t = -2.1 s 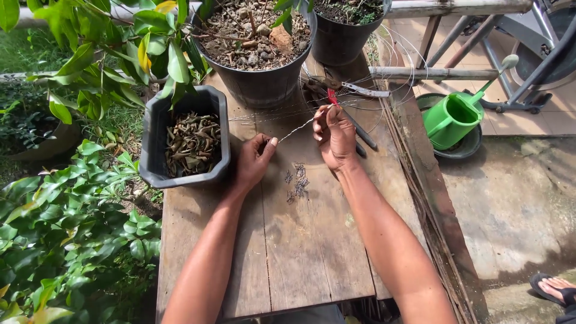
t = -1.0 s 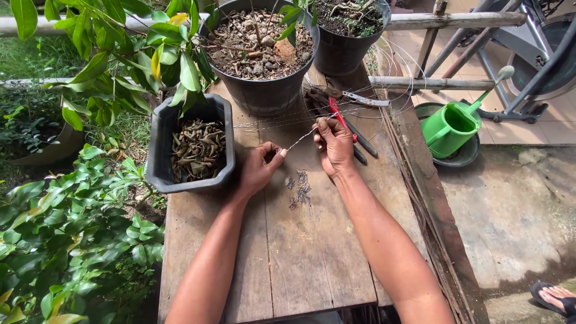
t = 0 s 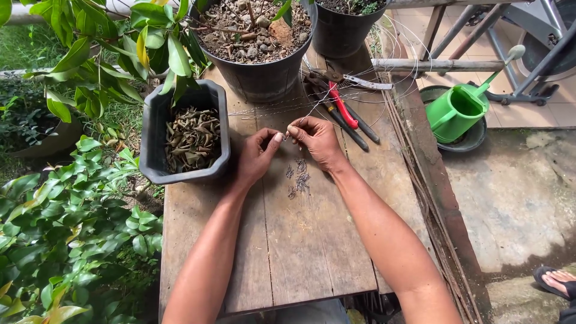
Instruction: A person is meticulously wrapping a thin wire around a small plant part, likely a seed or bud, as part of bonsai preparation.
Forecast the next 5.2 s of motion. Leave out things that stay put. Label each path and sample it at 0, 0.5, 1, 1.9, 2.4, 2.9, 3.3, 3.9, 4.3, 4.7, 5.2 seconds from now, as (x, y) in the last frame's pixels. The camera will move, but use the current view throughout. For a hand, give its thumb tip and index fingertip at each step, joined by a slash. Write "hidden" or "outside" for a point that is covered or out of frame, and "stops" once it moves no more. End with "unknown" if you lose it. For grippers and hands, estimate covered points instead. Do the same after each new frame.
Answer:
thin twisted silver wire: (290, 134) (291, 133) (307, 115) (287, 136) (309, 140) (289, 139) (285, 135) (293, 131) (311, 113) (315, 103) (313, 103)
right hand: (287, 128)/(289, 125) (296, 117)/(297, 118) (284, 129)/(284, 134) (284, 127)/(287, 135) (284, 129)/(290, 133) (284, 130)/(289, 131) (284, 129)/(286, 131) (289, 121)/(292, 129) (297, 114)/(292, 126) (289, 119)/(290, 126) (287, 123)/(289, 130)

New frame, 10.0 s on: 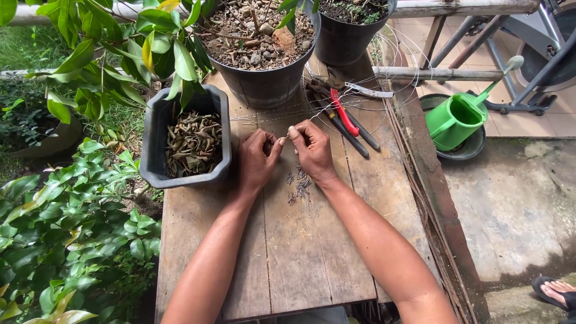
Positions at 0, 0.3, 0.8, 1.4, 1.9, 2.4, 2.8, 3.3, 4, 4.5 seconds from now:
right hand: (290, 127)/(289, 139) (298, 125)/(292, 138) (294, 124)/(291, 131) (298, 121)/(299, 121) (287, 135)/(292, 128) (287, 131)/(294, 128) (291, 128)/(290, 138) (286, 130)/(288, 137) (286, 134)/(287, 136) (288, 132)/(290, 129)

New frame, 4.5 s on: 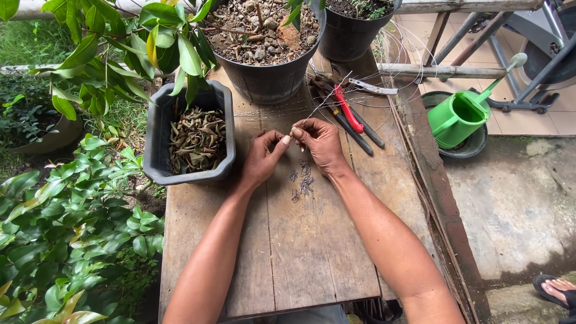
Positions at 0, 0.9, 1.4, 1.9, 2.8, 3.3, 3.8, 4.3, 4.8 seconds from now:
thin twisted silver wire: (320, 105) (319, 110) (318, 112) (307, 125) (309, 123) (310, 123) (315, 117) stops
right hand: (292, 128)/(294, 126) (305, 118)/(299, 121) (310, 115)/(302, 121) (316, 111)/(309, 114) (323, 104)/(315, 106) (329, 101)/(323, 102) (346, 88)/(335, 96) (347, 79)/(334, 89) (348, 78)/(339, 86)

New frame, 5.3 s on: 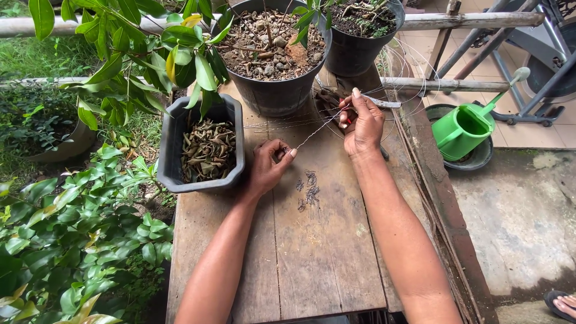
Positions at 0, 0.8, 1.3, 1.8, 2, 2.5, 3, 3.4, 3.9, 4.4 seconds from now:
thin twisted silver wire: (324, 124) (329, 115) (325, 103) (323, 102) (329, 104) (326, 105) (334, 108) (323, 102) stops
left hand: (297, 151)/(289, 155) (288, 140)/(296, 142) (296, 147)/(296, 143) (298, 147)/(297, 148) (298, 146)/(296, 148) (299, 147)/(298, 143) (296, 146)/(294, 147) (300, 149)/(297, 144) (298, 147)/(297, 144) (295, 148)/(295, 145)
right hand: (355, 89)/(347, 99) (301, 139)/(300, 142) (301, 135)/(300, 138) (302, 136)/(301, 144) (305, 133)/(304, 144) (299, 138)/(297, 144) (305, 132)/(302, 142) (304, 133)/(299, 143) (299, 136)/(299, 145) (303, 136)/(303, 146)

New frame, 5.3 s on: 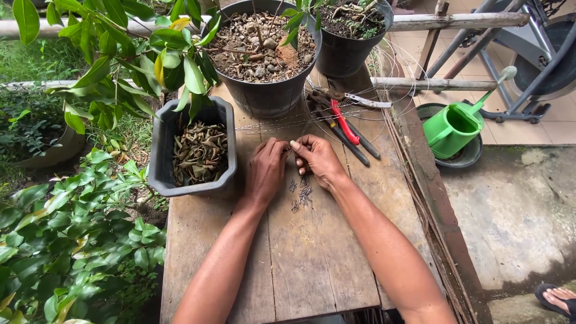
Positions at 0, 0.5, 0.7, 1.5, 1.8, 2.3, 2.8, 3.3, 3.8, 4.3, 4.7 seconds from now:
thin twisted silver wire: (290, 148) (289, 147) (289, 148) (289, 150) (289, 151) (289, 149) (290, 149) (318, 126) (332, 115) stops
right hand: (291, 141)/(294, 146) (291, 140)/(291, 144) (291, 143)/(291, 146) (289, 143)/(292, 145) (288, 145)/(292, 148) (288, 143)/(293, 145) (291, 139)/(297, 141) (302, 133)/(299, 141) (307, 131)/(300, 139) (305, 129)/(299, 136) (311, 126)/(301, 136)

